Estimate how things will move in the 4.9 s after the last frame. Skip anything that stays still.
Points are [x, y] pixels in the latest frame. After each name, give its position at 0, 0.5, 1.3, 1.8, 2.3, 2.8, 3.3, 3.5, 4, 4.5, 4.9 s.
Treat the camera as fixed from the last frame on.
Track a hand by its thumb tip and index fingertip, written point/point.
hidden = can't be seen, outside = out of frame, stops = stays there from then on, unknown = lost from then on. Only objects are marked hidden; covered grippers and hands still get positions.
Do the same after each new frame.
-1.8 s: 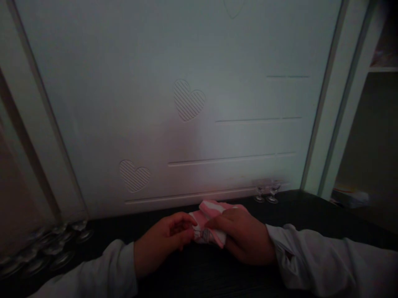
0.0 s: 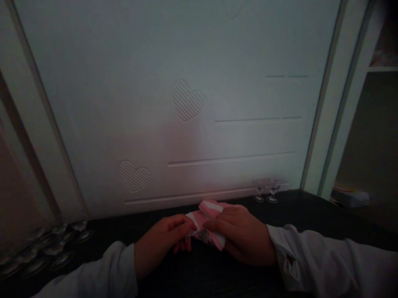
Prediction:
small clear stemmed glass: [200, 235] [201, 235] [201, 235] [198, 234] [200, 233] [199, 233] [200, 234] [201, 233] [203, 230] [198, 226] [199, 233]
left hand: [198, 221]/[196, 235] [198, 227]/[193, 225] [198, 244]/[196, 229] [196, 249]/[197, 231] [193, 220]/[194, 220] [196, 221]/[194, 228] [197, 224]/[195, 228] [198, 226]/[196, 228] [198, 235]/[194, 222] [194, 229]/[194, 209] [195, 221]/[185, 240]

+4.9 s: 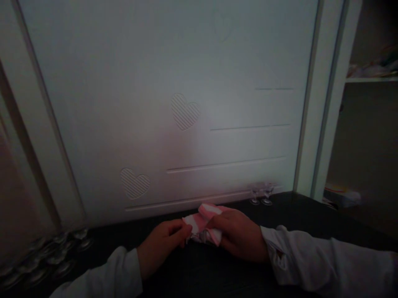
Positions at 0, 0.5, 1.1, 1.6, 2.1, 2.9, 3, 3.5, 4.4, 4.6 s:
small clear stemmed glass: [198, 237] [198, 236] [195, 232] [195, 233] [199, 235] [200, 237] [200, 238] [199, 240] [195, 245] [195, 244]
left hand: [194, 225]/[185, 244] [192, 223]/[188, 240] [187, 216]/[187, 238] [188, 216]/[186, 241] [193, 226]/[193, 237] [195, 245]/[194, 234] [194, 246]/[193, 234] [193, 250]/[200, 236] [192, 227]/[180, 251] [192, 226]/[182, 249]
right hand: [214, 236]/[207, 233] [212, 238]/[208, 233] [220, 240]/[202, 230] [214, 239]/[198, 231] [214, 235]/[209, 231] [220, 237]/[209, 232] [220, 237]/[208, 233] [215, 240]/[208, 239] [211, 242]/[204, 241] [211, 241]/[204, 241]

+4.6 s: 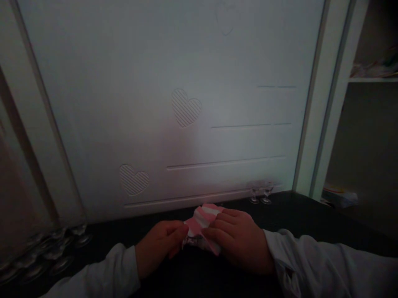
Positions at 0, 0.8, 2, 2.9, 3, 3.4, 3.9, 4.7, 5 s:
small clear stemmed glass: [194, 242] [196, 236] [197, 236] [197, 236] [197, 236] [199, 238] [198, 238] [198, 240] [196, 230]
left hand: [191, 224]/[180, 246] [192, 227]/[184, 241] [193, 247]/[188, 234] [189, 241]/[197, 240] [190, 241]/[197, 242] [190, 241]/[200, 243] [189, 239]/[197, 242] [190, 240]/[198, 240] [189, 229]/[189, 225]
right hand: [210, 238]/[203, 238] [217, 235]/[203, 231] [215, 234]/[205, 230] [215, 237]/[204, 232] [214, 237]/[205, 234] [215, 238]/[205, 236] [216, 238]/[205, 235] [216, 241]/[206, 236] [212, 232]/[204, 227]

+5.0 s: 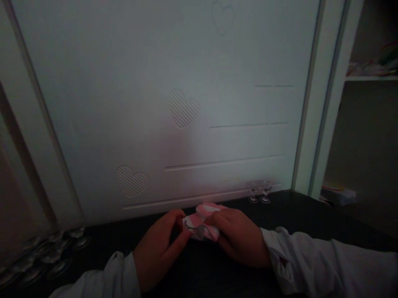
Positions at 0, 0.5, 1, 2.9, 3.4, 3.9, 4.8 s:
pink and white striped cloth: [203, 218] [203, 218] [203, 218] hidden hidden hidden [204, 236]
left hand: [188, 230]/[188, 225] [189, 227]/[181, 246] [191, 242]/[186, 244] [202, 247]/[189, 259] unknown

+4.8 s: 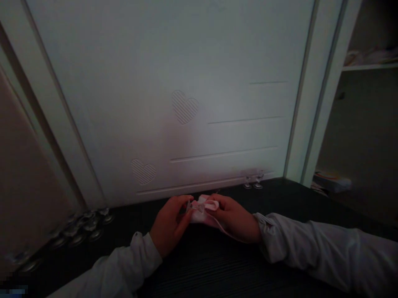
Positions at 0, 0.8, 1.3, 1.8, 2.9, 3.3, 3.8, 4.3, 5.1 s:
pink and white striped cloth: [205, 210] [202, 212] [207, 213] hidden [204, 218] [203, 218] [200, 208] [196, 204] [196, 205]
small clear stemmed glass: [197, 207] [198, 207] [200, 214] [202, 222] [202, 212] [200, 209] [198, 203] [195, 199] [195, 201]
left hand: [192, 210]/[194, 200] [191, 201]/[197, 204] [195, 207]/[200, 207] [192, 211]/[202, 210] [199, 207]/[199, 209] [202, 209]/[202, 204] [201, 202]/[198, 197] [189, 189]/[192, 199] [194, 203]/[194, 198]

